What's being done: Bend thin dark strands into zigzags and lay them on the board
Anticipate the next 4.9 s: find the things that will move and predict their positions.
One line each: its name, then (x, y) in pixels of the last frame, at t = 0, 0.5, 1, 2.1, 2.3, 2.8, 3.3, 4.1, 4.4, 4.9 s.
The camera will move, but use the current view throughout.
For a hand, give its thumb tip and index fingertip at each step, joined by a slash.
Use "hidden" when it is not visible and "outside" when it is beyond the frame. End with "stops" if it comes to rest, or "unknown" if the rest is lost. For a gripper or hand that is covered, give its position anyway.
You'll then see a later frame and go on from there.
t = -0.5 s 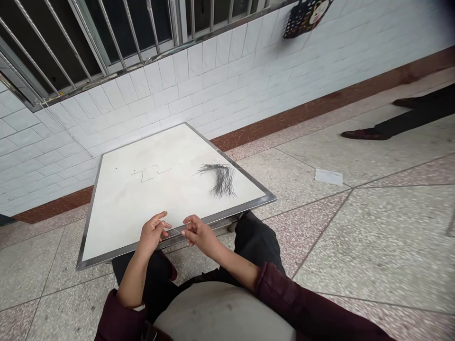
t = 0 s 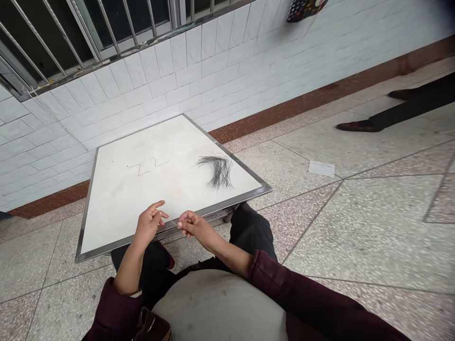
thin dark strand: (173, 221) (171, 221) (181, 208) (178, 188) (178, 189) (168, 156) stops
left hand: (163, 212)/(164, 203) (159, 206)/(159, 195) (155, 205)/(156, 196) (129, 222)/(128, 214) (130, 222)/(129, 214) (131, 223)/(131, 215) stops
right hand: (176, 224)/(181, 223) (178, 221)/(181, 222) (189, 207)/(189, 203) (185, 191)/(186, 191) (185, 192)/(186, 191) (177, 160)/(178, 158) unknown

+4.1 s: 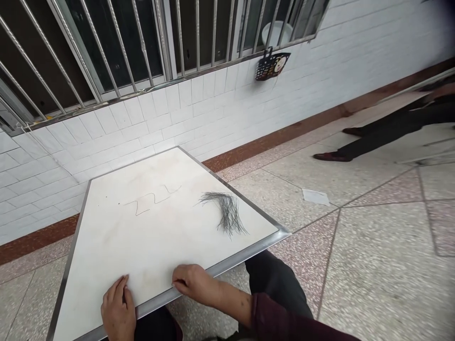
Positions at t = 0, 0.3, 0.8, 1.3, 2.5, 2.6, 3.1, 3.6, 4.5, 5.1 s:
thin dark strand: hidden hidden hidden hidden hidden hidden (229, 197) (244, 206) (200, 275) (205, 295)
left hand: (126, 288)/(128, 276) (126, 288)/(127, 276) (126, 288)/(128, 277) (126, 288)/(127, 277) (126, 290)/(128, 278) (125, 290)/(128, 278) (125, 289)/(127, 278) (124, 289)/(127, 277) (199, 288)/(195, 261) (191, 307)/(188, 277)
right hand: (176, 287)/(174, 290) (178, 286)/(176, 287) (199, 254)/(195, 255) (241, 197)/(238, 197) (225, 203)/(224, 204) (226, 203)/(223, 203) (235, 200)/(233, 198) (255, 205)/(255, 203) (213, 275)/(203, 272) (224, 281)/(214, 284)

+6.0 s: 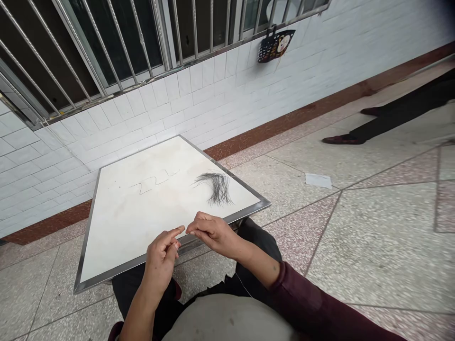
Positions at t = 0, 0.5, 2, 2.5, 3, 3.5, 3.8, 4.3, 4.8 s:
thin dark strand: (183, 235) (185, 230) (174, 232) (175, 238) (174, 237) (173, 239) (172, 240) (170, 238) (168, 239)
left hand: (177, 241)/(183, 227) (157, 235)/(156, 220) (168, 234)/(169, 221) (169, 234)/(168, 219) (168, 235)/(169, 219) (166, 235)/(168, 220) (166, 236)/(167, 221) (167, 233)/(163, 222) (163, 232)/(159, 222)
right hand: (192, 230)/(185, 231) (195, 221)/(190, 223) (181, 231)/(177, 229) (179, 237)/(178, 232) (179, 238)/(178, 236) (179, 239)/(176, 240) (177, 239)/(175, 242) (176, 239)/(173, 239) (174, 243)/(172, 243)

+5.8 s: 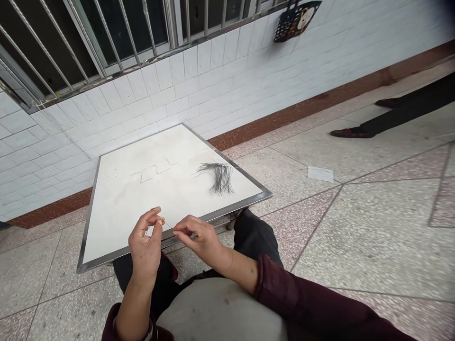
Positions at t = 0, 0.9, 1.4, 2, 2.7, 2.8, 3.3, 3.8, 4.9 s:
thin dark strand: (168, 227) (159, 216) (147, 219) (146, 213) (150, 217) (150, 218) (151, 215) (153, 213) (153, 209)
left hand: (161, 218)/(158, 211) (173, 225)/(172, 217) (161, 222)/(160, 217) (164, 225)/(162, 217) (164, 224)/(161, 217) (164, 224)/(161, 216) (167, 226)/(162, 215) (170, 230)/(167, 217) (170, 224)/(166, 212)
right hand: (176, 230)/(176, 233) (177, 225)/(178, 227) (174, 236)/(173, 235) (173, 238)/(170, 234) (172, 238)/(170, 236) (172, 238)/(170, 235) (172, 239)/(173, 239) (173, 240)/(174, 242) (180, 225)/(181, 220)

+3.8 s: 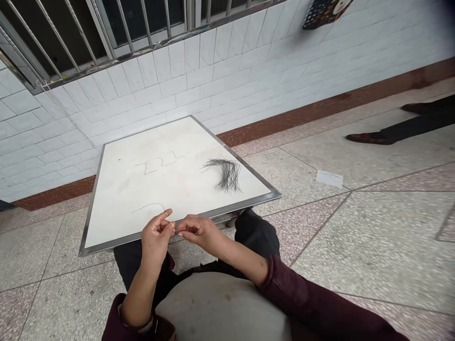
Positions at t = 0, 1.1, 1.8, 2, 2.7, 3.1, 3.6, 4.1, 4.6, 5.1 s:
left hand: (175, 222)/(171, 209) (175, 216)/(170, 205) (183, 220)/(177, 206) (183, 220)/(176, 206) (186, 224)/(181, 210) (187, 223)/(182, 210) (188, 223)/(182, 210) (184, 225)/(178, 210) stops
right hand: (177, 233)/(177, 234) (185, 218)/(186, 213) (187, 213)/(188, 211) (188, 212)/(188, 211) (193, 211)/(190, 212) (195, 212)/(187, 210) (196, 209)/(192, 211) (213, 195)/(208, 198) (191, 215)/(189, 217) (188, 218)/(187, 221)

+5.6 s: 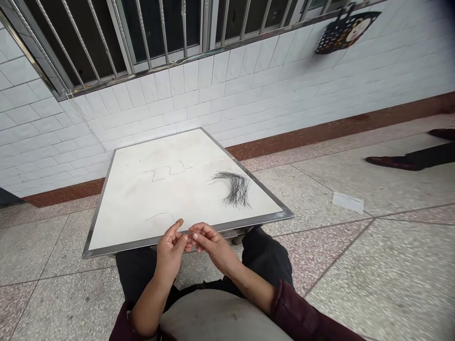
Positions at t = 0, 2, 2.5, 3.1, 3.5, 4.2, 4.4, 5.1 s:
thin dark strand: (168, 215) hidden (142, 177) stops
right hand: (194, 233)/(191, 231) (203, 219)/(202, 220) (203, 220)/(201, 220) stops

